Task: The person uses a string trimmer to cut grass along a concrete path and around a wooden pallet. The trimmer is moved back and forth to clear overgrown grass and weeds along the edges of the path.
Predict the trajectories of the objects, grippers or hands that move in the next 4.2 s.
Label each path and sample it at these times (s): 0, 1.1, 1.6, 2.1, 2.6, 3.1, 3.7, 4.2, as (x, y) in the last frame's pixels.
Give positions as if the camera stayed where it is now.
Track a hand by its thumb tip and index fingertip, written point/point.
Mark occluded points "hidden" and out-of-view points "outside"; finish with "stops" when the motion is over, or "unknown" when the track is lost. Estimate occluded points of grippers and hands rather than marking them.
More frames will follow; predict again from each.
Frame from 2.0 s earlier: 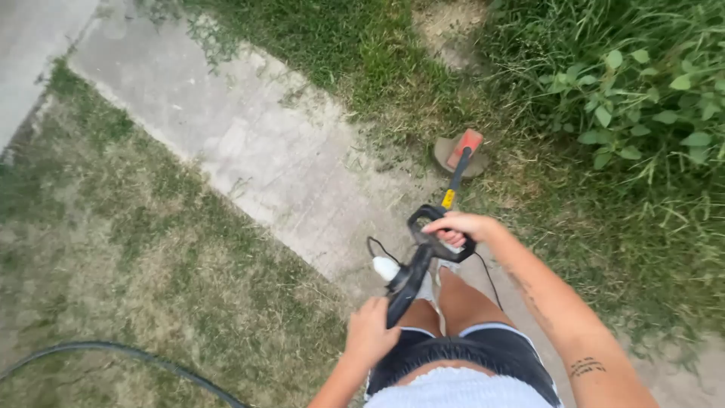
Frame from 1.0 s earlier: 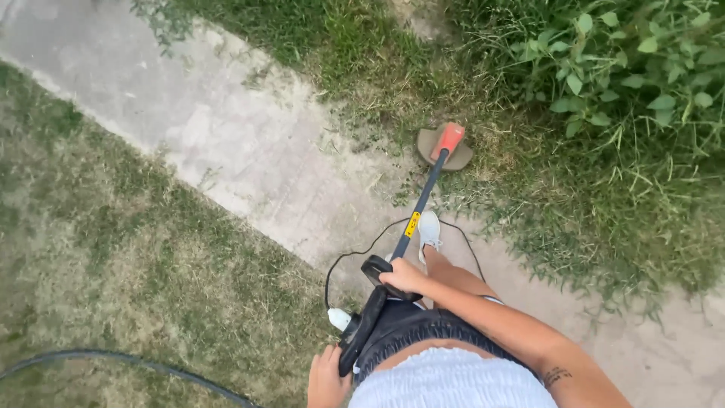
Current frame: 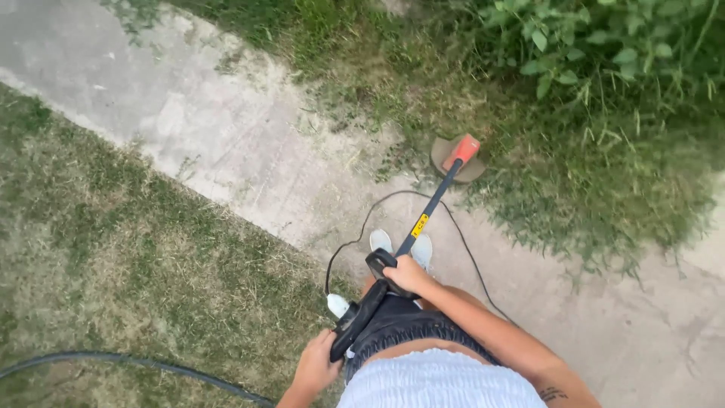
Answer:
orange and black string trimmer: (416, 232) (342, 200) (236, 154) (276, 159) (317, 178) (275, 178) (324, 177) (288, 147)
left hand: (338, 359)/(338, 345) (306, 341)/(300, 327) (191, 289)/(196, 272) (200, 277)/(201, 266) (236, 285)/(236, 273) (229, 317)/(231, 303) (240, 289)/(245, 277) (214, 262)/(214, 252)
right hand: (385, 271)/(393, 279) (321, 247)/(333, 248) (211, 196)/(221, 191) (246, 194)/(254, 198) (291, 212)/(296, 215) (251, 222)/(259, 228) (298, 212)/(307, 213) (267, 183)/(274, 184)

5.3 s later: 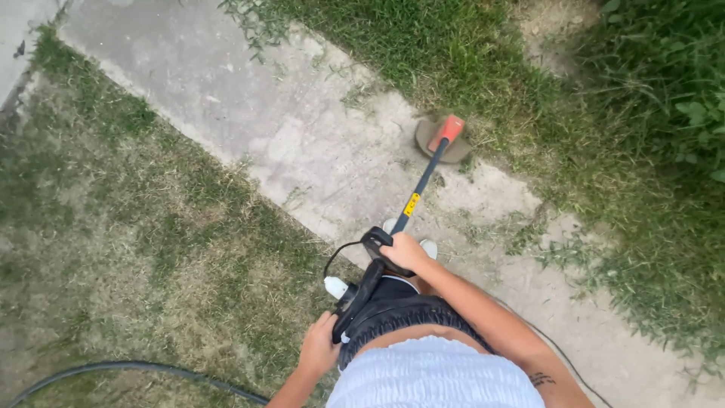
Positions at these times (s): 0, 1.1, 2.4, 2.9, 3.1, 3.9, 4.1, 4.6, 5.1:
orange and black string trimmer: (408, 211) (403, 211) (453, 220) (392, 199) (380, 191) (252, 79) (236, 60) outside outside
left hand: (339, 337)/(343, 327) (341, 343)/(345, 335) (357, 326)/(366, 314) (334, 336)/(342, 324) (323, 331)/(327, 312) (199, 205)/(206, 189) (190, 187)/(196, 171) (154, 112)/(153, 97) (93, 62)/(97, 51)
right hand: (382, 248)/(393, 255) (382, 251)/(388, 257) (426, 251)/(435, 257) (371, 241)/(381, 248) (360, 232)/(370, 238) (237, 115)/(244, 118) (222, 95)/(230, 91) (180, 29)/(190, 30) outside

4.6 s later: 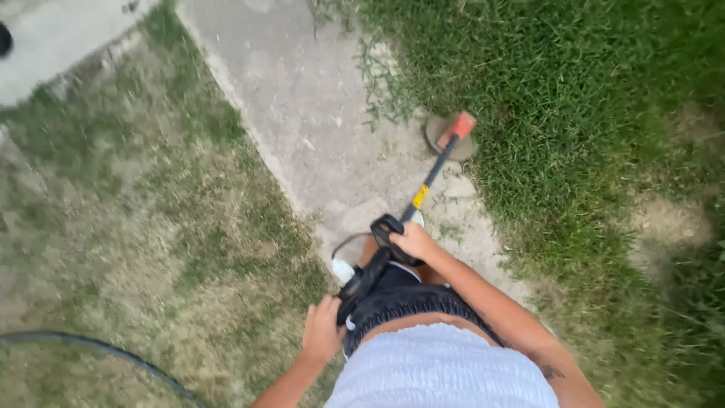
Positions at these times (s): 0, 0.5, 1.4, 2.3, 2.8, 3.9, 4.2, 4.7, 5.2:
orange and black string trimmer: (417, 203) (360, 111) (316, 70) (332, 94) (309, 46) (394, 144) (391, 121) (355, 1) outside
left hand: (338, 325)/(343, 308) (292, 234)/(300, 223) (221, 172)/(232, 158) (236, 195)/(253, 178) (226, 154)/(237, 143) (279, 204)/(287, 189) (282, 188)/(288, 171) (268, 101)/(267, 90) (261, 44)/(259, 27)
right hand: (391, 235)/(401, 244) (339, 148)/(351, 151) (290, 104)/(298, 111) (309, 127)/(315, 134) (287, 83)/(295, 91) (368, 171)/(370, 180) (369, 149)/(373, 158) (340, 44)/(348, 50) outside

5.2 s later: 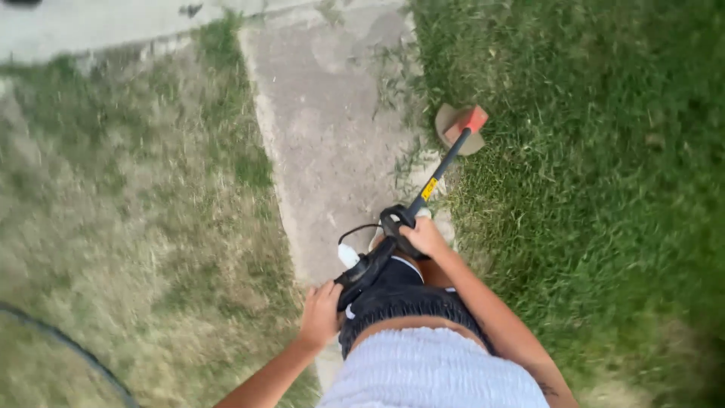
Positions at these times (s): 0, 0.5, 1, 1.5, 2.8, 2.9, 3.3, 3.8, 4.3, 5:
orange and black string trimmer: (425, 195) (408, 188) (390, 119) (369, 29) (386, 157) (391, 168) (395, 153) (382, 8) outside outside
left hand: (339, 313)/(343, 296) (363, 329)/(365, 310) (349, 247)/(350, 228) (316, 157)/(317, 139) (268, 231)/(277, 212) (269, 229)/(278, 210) (273, 208)/(279, 191) (264, 91)/(275, 77) (254, 7)/outside outside
right hand: (401, 229)/(406, 237) (396, 227)/(404, 232) (382, 158)/(385, 164) (356, 71)/(368, 79) (353, 180)/(357, 191) (359, 186)/(363, 198) (362, 176)/(366, 187) (353, 43)/(366, 45) outside outside

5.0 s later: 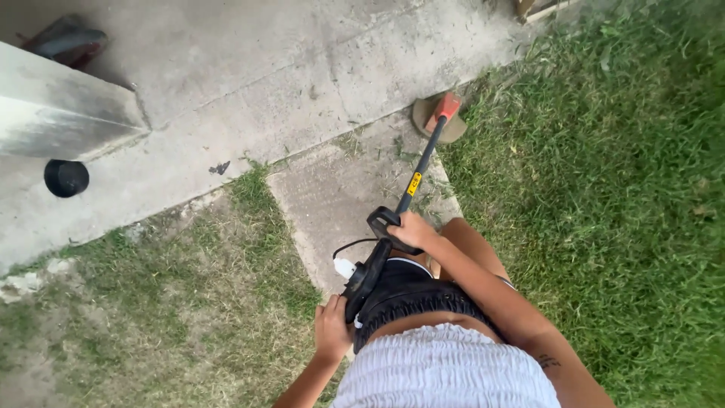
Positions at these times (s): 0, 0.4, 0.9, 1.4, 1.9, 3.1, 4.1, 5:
orange and black string trimmer: (411, 190) (459, 167) (531, 122) (573, 76) outside outside outside (631, 5)
left hand: (340, 323)/(349, 302) (395, 300)/(395, 282) (459, 254)/(460, 241) (482, 199)/(490, 182) (527, 103)/(530, 88) outside (650, 50)/(647, 34) (545, 122)/(542, 109)
right hand: (390, 228)/(397, 234) (435, 206)/(445, 213) (505, 165)/(514, 172) (543, 114)/(549, 123) (600, 25)/(608, 31) outside outside/(699, 6) (599, 48)/(610, 54)

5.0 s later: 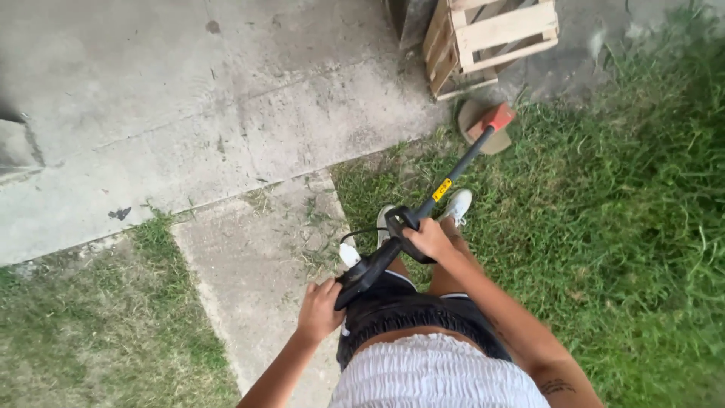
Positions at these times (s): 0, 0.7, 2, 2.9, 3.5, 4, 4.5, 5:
orange and black string trimmer: (437, 195) (402, 290) outside outside outside outside outside outside
left hand: (345, 304)/(343, 291) outside/(311, 401) outside outside outside outside outside outside
right hand: (406, 232)/(415, 240) (368, 334)/(374, 329) outside outside outside outside outside outside

